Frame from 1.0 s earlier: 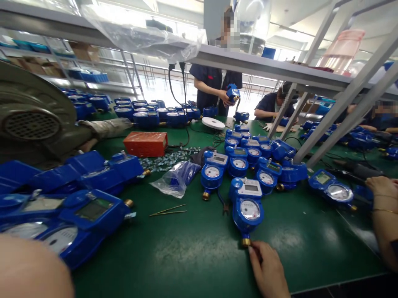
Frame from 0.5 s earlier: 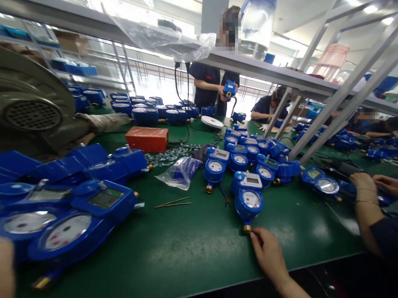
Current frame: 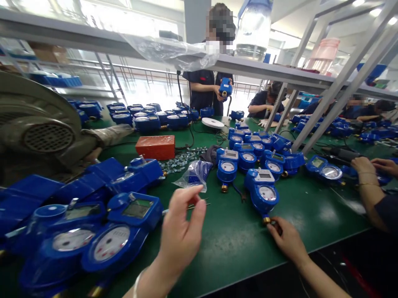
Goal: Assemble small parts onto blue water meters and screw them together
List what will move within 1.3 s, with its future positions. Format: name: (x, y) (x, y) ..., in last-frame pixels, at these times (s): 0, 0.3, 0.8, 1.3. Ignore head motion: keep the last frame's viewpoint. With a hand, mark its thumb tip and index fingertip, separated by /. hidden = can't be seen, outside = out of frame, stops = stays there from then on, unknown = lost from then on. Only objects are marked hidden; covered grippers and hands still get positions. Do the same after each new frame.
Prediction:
left hand: (195, 207)/(193, 194) (199, 204)/(203, 199) (191, 199)/(196, 191) (196, 208)/(201, 202)
right hand: (269, 227)/(270, 222) (270, 226)/(271, 218) (245, 226)/(242, 217) (236, 203)/(230, 194)

